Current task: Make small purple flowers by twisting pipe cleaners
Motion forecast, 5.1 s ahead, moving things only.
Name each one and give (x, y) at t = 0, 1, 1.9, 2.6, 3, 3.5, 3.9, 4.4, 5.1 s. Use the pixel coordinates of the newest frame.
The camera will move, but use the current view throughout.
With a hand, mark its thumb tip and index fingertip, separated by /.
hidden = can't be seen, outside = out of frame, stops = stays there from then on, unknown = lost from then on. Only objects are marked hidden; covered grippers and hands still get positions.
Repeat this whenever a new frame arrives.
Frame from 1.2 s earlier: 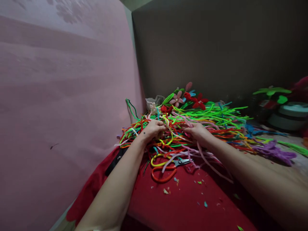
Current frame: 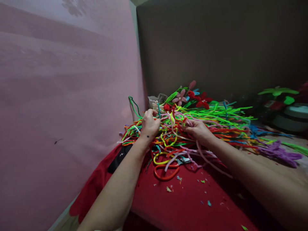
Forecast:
bunch of light purple pipe cleaners: (197, 140) (202, 135) (204, 135) (202, 138) (202, 137) (206, 138) (217, 144) (226, 149) (229, 154)
light purple pipe cleaner: (165, 116) (128, 88) hidden hidden hidden hidden hidden hidden hidden
pair of light purple pipe cleaners: hidden hidden hidden (184, 108) (162, 83) (188, 91) (202, 141) hidden hidden
left hand: (160, 119)/(159, 114) (132, 123)/(134, 127) (175, 115)/(178, 116) (169, 101)/(169, 105) (142, 80)/(139, 81) (155, 104)/(154, 109) (186, 150)/(183, 158) (194, 168)/(185, 178) (206, 149)/(205, 154)
right hand: (179, 128)/(189, 129) (196, 116)/(193, 122) (202, 120)/(200, 118) (201, 123)/(199, 120) (202, 123)/(200, 120) (203, 122)/(204, 120) (210, 130)/(210, 119) (224, 132)/(228, 132) (232, 133)/(234, 132)

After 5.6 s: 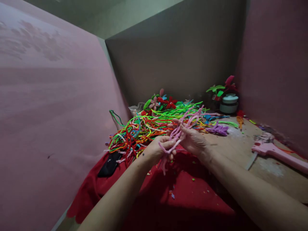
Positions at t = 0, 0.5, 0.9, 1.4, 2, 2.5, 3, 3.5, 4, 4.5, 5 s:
bunch of light purple pipe cleaners: (177, 135) (171, 130) (129, 114) (138, 115) (184, 135) (181, 138) (174, 128) (175, 130) (214, 152) (187, 140) (181, 133)
light purple pipe cleaner: hidden hidden hidden hidden hidden hidden (160, 118) (159, 98) hidden hidden hidden
left hand: (178, 141)/(177, 147) (165, 132)/(164, 135) (132, 114)/(133, 118) (142, 119)/(142, 121) (187, 153)/(182, 157) (156, 118)/(158, 118) (150, 109)/(152, 112) (112, 91)/(116, 95) (147, 128)/(148, 131) (146, 131)/(144, 136) (153, 120)/(156, 119)
right hand: (179, 126)/(176, 121) (176, 127)/(176, 133) (181, 125)/(181, 128) (187, 125)/(185, 128) (180, 125)/(182, 131) (179, 124)/(177, 123) (171, 120)/(169, 119) (172, 121)/(171, 120) (206, 139)/(214, 139) (180, 129)/(178, 128) (177, 126)/(177, 124)

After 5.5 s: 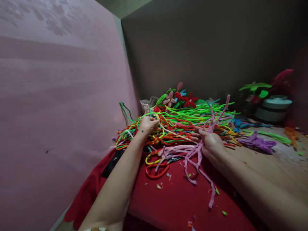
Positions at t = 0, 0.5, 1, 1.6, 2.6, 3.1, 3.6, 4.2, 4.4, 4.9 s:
bunch of light purple pipe cleaners: (203, 141) (202, 141) (199, 138) (200, 140) (200, 140) (203, 141) (219, 148) (217, 160) (219, 161) (220, 162)
light purple pipe cleaner: hidden hidden hidden hidden (133, 121) (118, 121) (158, 158) (200, 150) hidden hidden
lime green pipe cleaner: hidden hidden hidden hidden hidden (151, 119) (178, 146) (178, 175) (177, 169) (177, 158)
left hand: (159, 121)/(158, 123) (162, 120)/(159, 119) (159, 126)/(160, 121) (158, 124)/(159, 123) (131, 120)/(131, 122) (125, 112)/(125, 117) (171, 136)/(174, 140) (208, 137)/(203, 142) (213, 142)/(209, 143) (217, 141)/(205, 133)
right hand: (198, 131)/(196, 128) (197, 129)/(196, 126) (194, 128)/(192, 125) (194, 129)/(192, 127) (193, 131)/(192, 128) (199, 127)/(196, 123) (211, 131)/(207, 127) (203, 149)/(200, 146) (203, 150)/(203, 148) (204, 155)/(199, 150)

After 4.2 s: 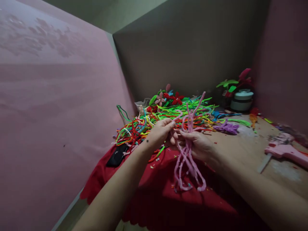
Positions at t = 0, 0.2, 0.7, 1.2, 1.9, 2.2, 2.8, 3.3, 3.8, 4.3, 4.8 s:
bunch of light purple pipe cleaners: (188, 140) (190, 140) (190, 141) (198, 138) (199, 135) (199, 136) (200, 134) (200, 133) (201, 128) (207, 126) (207, 129)
lime green pipe cleaner: (160, 151) (161, 149) (163, 143) (164, 139) hidden hidden hidden hidden hidden hidden hidden
left hand: (179, 123)/(177, 128) (185, 128)/(184, 130) (187, 126)/(181, 122) (170, 123)/(162, 120) (149, 117)/(149, 116) (153, 114)/(151, 107) (182, 116)/(182, 117) (179, 109)/(179, 111) (191, 125)/(188, 126) (176, 123)/(177, 124) (170, 114)/(172, 113)
right hand: (179, 133)/(176, 131) (180, 134)/(179, 133) (179, 137)/(177, 135) (190, 124)/(188, 125) (192, 127)/(190, 126) (193, 126)/(191, 125) (195, 124)/(194, 123) (195, 124)/(194, 121) (200, 116)/(198, 116) (207, 112)/(207, 115) (203, 117)/(206, 119)

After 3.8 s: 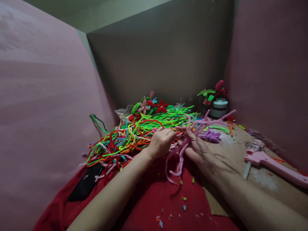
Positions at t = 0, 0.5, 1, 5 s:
bunch of light purple pipe cleaners: (187, 141) (193, 138) (193, 142) hidden
left hand: (177, 137)/(174, 138) (161, 134)/(162, 135) (154, 124)/(157, 123) (131, 150)/(129, 139)
right hand: (185, 128)/(183, 127) (192, 123)/(192, 126) (188, 128)/(192, 131) unknown

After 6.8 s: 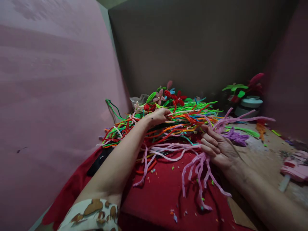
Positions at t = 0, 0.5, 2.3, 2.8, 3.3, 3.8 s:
bunch of light purple pipe cleaners: (210, 145) (207, 141) (228, 129) (227, 135) (220, 136) (217, 137)
left hand: (172, 122)/(170, 121) (179, 128)/(180, 126) (179, 140)/(178, 144) (176, 133)/(179, 130) (173, 130)/(176, 127) (171, 126)/(173, 122)
right hand: (206, 129)/(205, 129) (202, 131)/(200, 127) (221, 121)/(214, 128) (222, 118)/(229, 124) (210, 124)/(220, 128) (207, 127)/(216, 131)

